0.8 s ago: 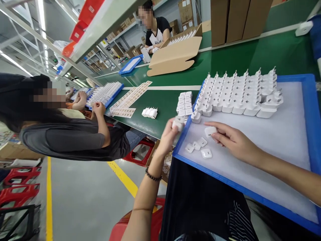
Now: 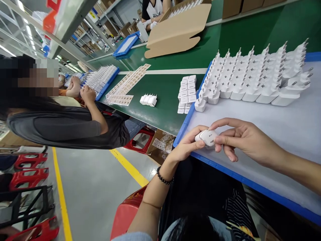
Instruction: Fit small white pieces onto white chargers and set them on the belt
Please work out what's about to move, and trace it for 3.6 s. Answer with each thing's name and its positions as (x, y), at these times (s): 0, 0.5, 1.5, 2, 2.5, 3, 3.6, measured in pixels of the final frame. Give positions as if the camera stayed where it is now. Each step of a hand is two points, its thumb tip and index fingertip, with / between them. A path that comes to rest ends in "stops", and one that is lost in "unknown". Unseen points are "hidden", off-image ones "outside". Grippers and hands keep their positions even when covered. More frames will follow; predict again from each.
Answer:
small white charger cap: (209, 137) (210, 139) (211, 140) (211, 141) (212, 141) (212, 142) (210, 145)
left hand: (207, 144)/(211, 135) (211, 145)/(213, 136) (213, 147)/(214, 137) (213, 149)/(212, 139) (214, 149)/(213, 140) (215, 149)/(213, 140) (212, 155)/(212, 144)
right hand: (209, 139)/(208, 132) (208, 140)/(207, 135) (208, 141)/(207, 135) (209, 142)/(208, 136) (209, 142)/(208, 138) (209, 143)/(210, 141) (208, 146)/(206, 140)

